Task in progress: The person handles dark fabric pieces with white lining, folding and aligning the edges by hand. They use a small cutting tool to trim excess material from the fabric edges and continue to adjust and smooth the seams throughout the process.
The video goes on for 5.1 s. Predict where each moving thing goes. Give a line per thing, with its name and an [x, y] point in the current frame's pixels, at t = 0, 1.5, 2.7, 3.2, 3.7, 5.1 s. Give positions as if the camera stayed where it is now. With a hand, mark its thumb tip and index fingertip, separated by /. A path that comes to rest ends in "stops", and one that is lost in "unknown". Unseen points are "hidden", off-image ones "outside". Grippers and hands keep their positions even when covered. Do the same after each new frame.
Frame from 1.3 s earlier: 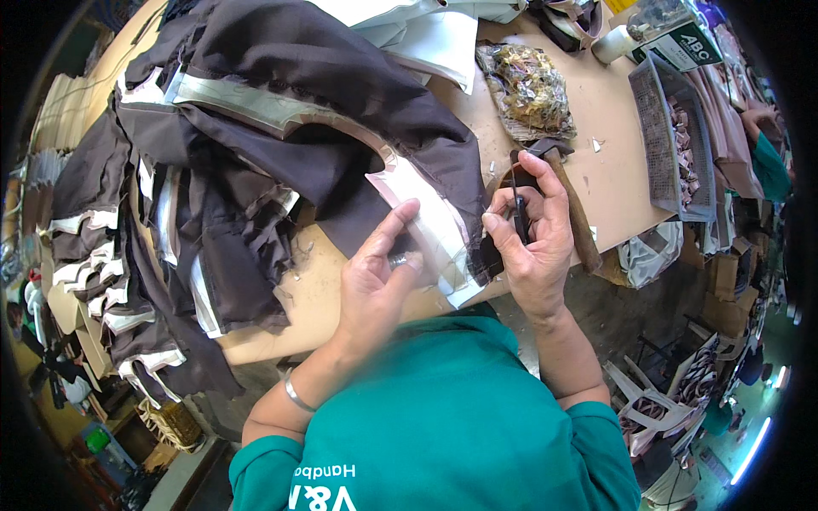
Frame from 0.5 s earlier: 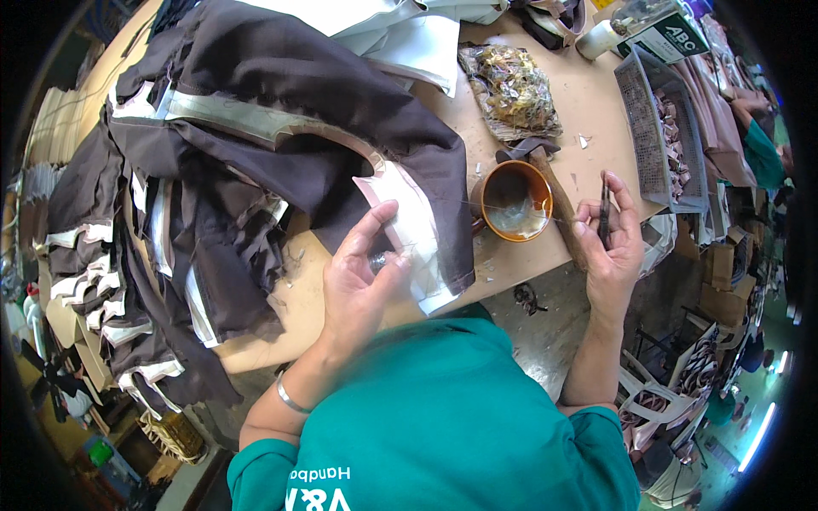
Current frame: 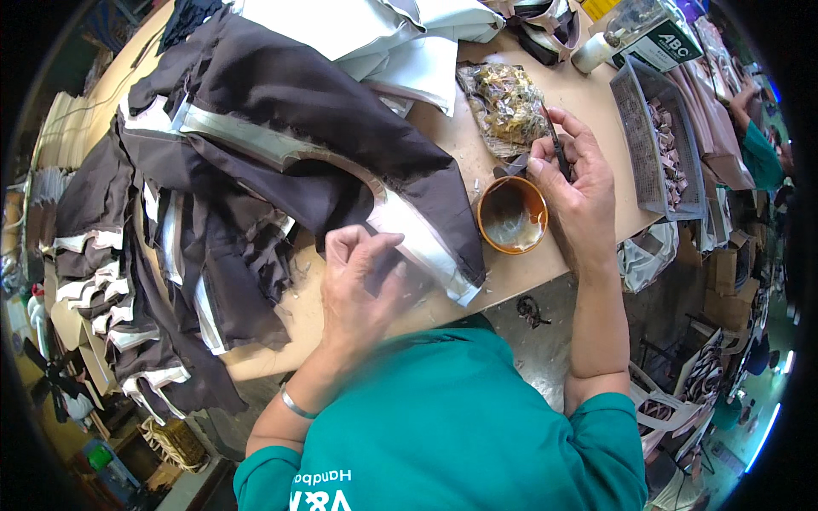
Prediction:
dark fabric lining with white and pink trim: [335, 156] [334, 161] [334, 161] [334, 161] [338, 174] [323, 188]
black thread snips: [560, 151] [585, 164] [561, 143] [567, 174] [560, 189] [566, 187]
left hand: [397, 271]/[404, 239] [302, 173]/[298, 157] [454, 29]/[435, 3] [398, 292]/[402, 283] [424, 288]/[429, 268] [417, 248]/[427, 248]
right hand: [534, 161]/[543, 111] [569, 171]/[594, 124] [547, 146]/[576, 105] [558, 175]/[577, 140] [553, 207]/[575, 169] [463, 241]/[471, 183]

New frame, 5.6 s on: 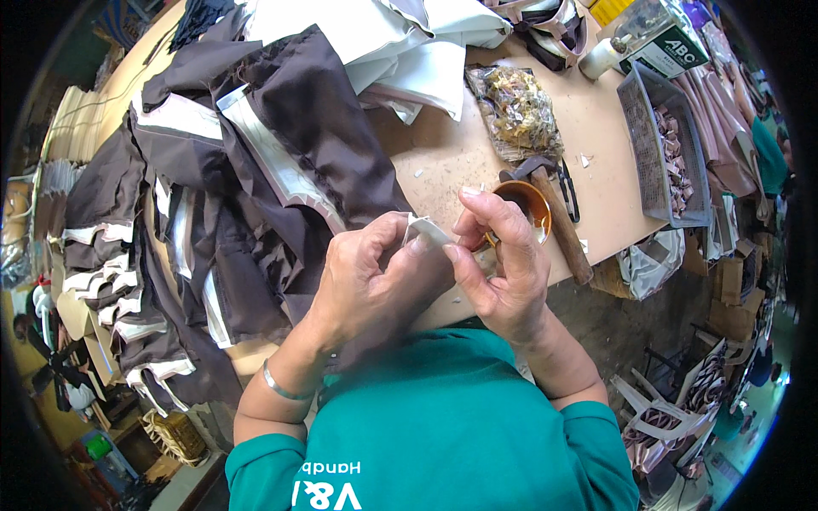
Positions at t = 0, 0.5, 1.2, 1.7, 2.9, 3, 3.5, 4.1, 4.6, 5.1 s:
dark fabric lining with white and pink trim: [332, 185] [333, 186] [336, 186] [338, 188] [338, 189] [340, 183] [346, 185] stops
left hand: [419, 247]/[418, 240] [433, 246]/[435, 244] [427, 236]/[431, 247] [426, 237]/[431, 236] [386, 238]/[393, 224] [364, 229]/[375, 217] [372, 253]/[371, 231] [406, 300]/[412, 272] [429, 303]/[437, 277] [430, 297]/[436, 273]
right hand: [456, 247]/[464, 192] [449, 237]/[459, 171] [452, 238]/[460, 185] [451, 244]/[454, 194] [498, 229]/[507, 173] [511, 255]/[516, 200] [555, 287]/[551, 241] [520, 266]/[528, 233] [467, 363]/[456, 302] [444, 346]/[437, 292]

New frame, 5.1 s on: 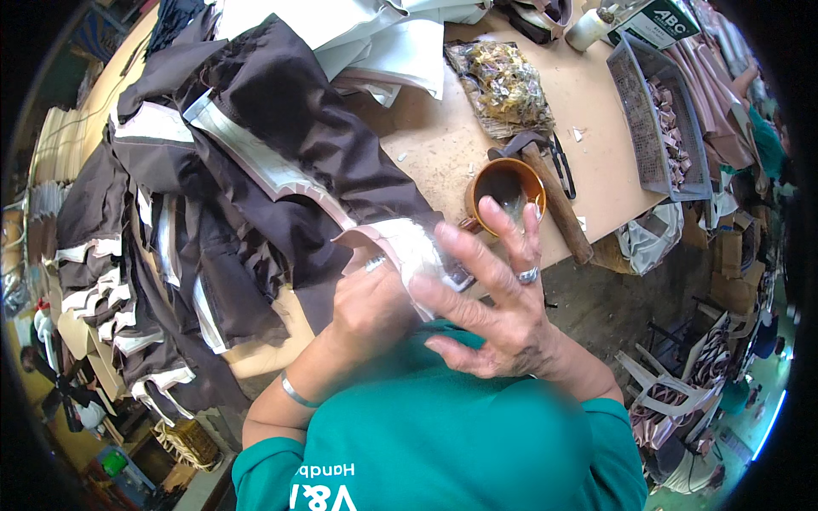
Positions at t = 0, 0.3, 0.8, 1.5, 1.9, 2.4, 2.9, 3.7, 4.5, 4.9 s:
dark fabric lining with white and pink trim: [330, 176] [330, 176] [321, 186] [303, 198] [304, 201] [302, 207] [309, 210] [307, 212] [303, 214] [308, 224]
left hand: [421, 288]/[425, 262] [419, 291]/[423, 262] [260, 255]/[247, 231] [422, 221]/[425, 177] [414, 230]/[425, 201] [408, 245]/[429, 212] [411, 252]/[434, 221] [407, 246]/[429, 214] [407, 246]/[422, 213] [383, 283]/[379, 235]
right hand: [438, 341]/[425, 285] [437, 358]/[446, 264] [512, 258]/[525, 205] [520, 258]/[530, 212] [456, 221]/[438, 161] [406, 280]/[408, 192] [416, 257]/[427, 181] [427, 282]/[429, 208] [427, 276]/[435, 178] [484, 199]/[513, 92]

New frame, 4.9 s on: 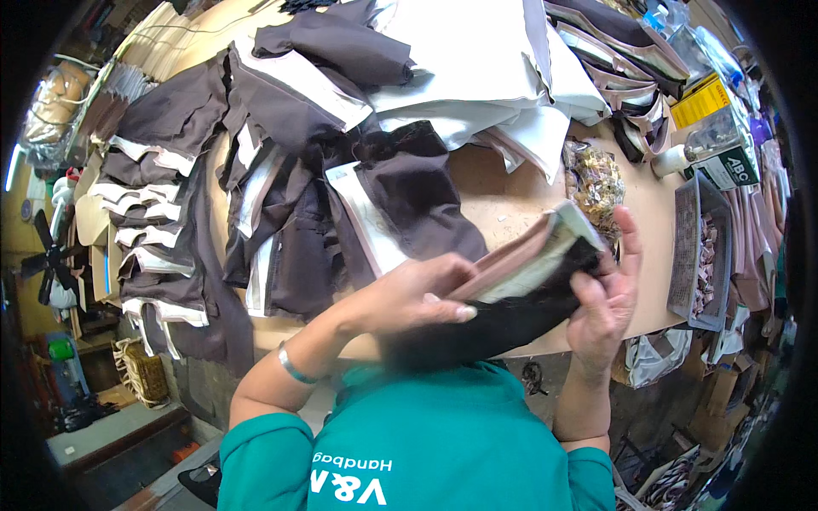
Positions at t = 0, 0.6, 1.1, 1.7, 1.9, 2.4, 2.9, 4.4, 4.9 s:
dark fabric lining with white and pink trim: [428, 243] [538, 240] [501, 160] [536, 173] [511, 176] [497, 200] [437, 194] [465, 181] [474, 190]
left hand: [469, 315]/[475, 275] [395, 247]/[408, 225] [442, 223]/[452, 218] [504, 283]/[493, 246] [471, 262]/[461, 227] [402, 311]/[365, 224] [283, 311]/[281, 247] [391, 314]/[396, 266] [394, 319]/[405, 271]
right hand: [576, 279]/[617, 209] [747, 148]/[732, 105] [520, 296]/[581, 219] [592, 280]/[629, 240] [573, 274]/[588, 226] [422, 322]/[413, 293] [400, 317]/[425, 240] [404, 307]/[393, 254] [400, 302]/[419, 219]

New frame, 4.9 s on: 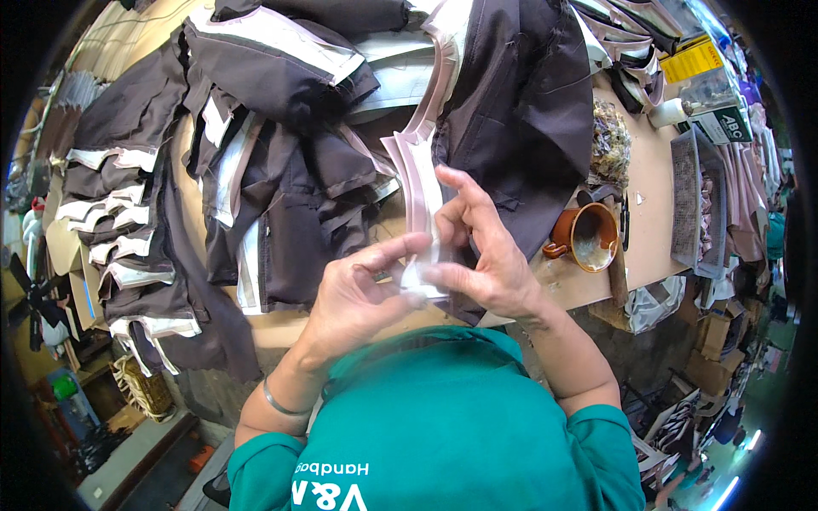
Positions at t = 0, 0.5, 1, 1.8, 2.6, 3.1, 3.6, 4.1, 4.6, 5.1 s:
dark fabric lining with white and pink trim: [498, 141] [497, 142] [495, 142] [497, 143] [508, 146] [510, 147] [505, 152] stops
left hand: [421, 297]/[423, 239] [432, 294]/[433, 240] [445, 291]/[439, 240] [431, 294]/[443, 249] [463, 245]/[482, 212] [488, 246]/[494, 231] [481, 252]/[487, 235] [478, 244]/[485, 226] [483, 254]/[471, 252] [475, 256]/[474, 244]
right hand: [425, 277]/[438, 177] [447, 300]/[422, 251] [466, 275]/[474, 223] [494, 306]/[504, 250] [528, 235]/[542, 176] [503, 243]/[529, 206] [496, 263]/[506, 240] [496, 263]/[518, 227] [494, 245]/[501, 180] [497, 236]/[501, 185]

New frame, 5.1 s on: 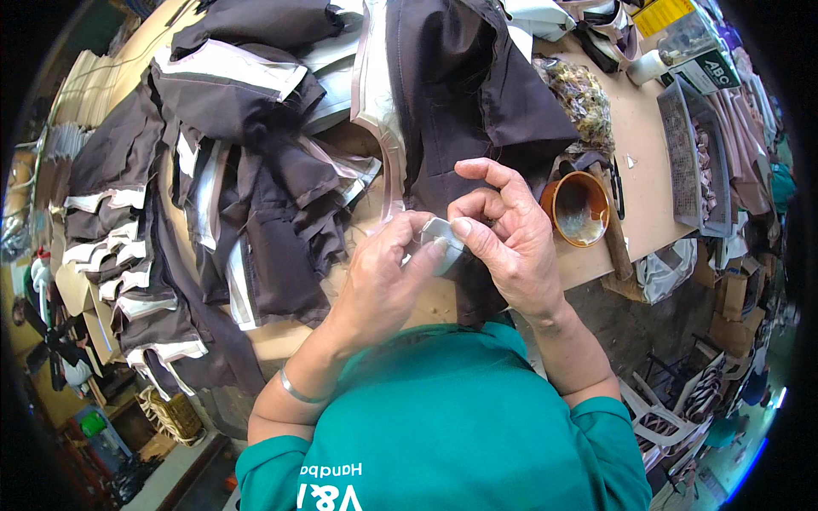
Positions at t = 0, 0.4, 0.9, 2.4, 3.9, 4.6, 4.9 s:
left hand: [442, 247]/[442, 235] [440, 246]/[441, 234] [438, 251]/[440, 235] [463, 226]/[460, 219] [429, 232]/[427, 230] [435, 222]/[436, 213] [451, 231]/[448, 229]
right hand: [460, 222]/[460, 168] [457, 224]/[460, 171] [455, 226]/[464, 175] [475, 231]/[482, 199] [500, 194]/[509, 169] [487, 254]/[510, 190] [478, 234]/[480, 191]

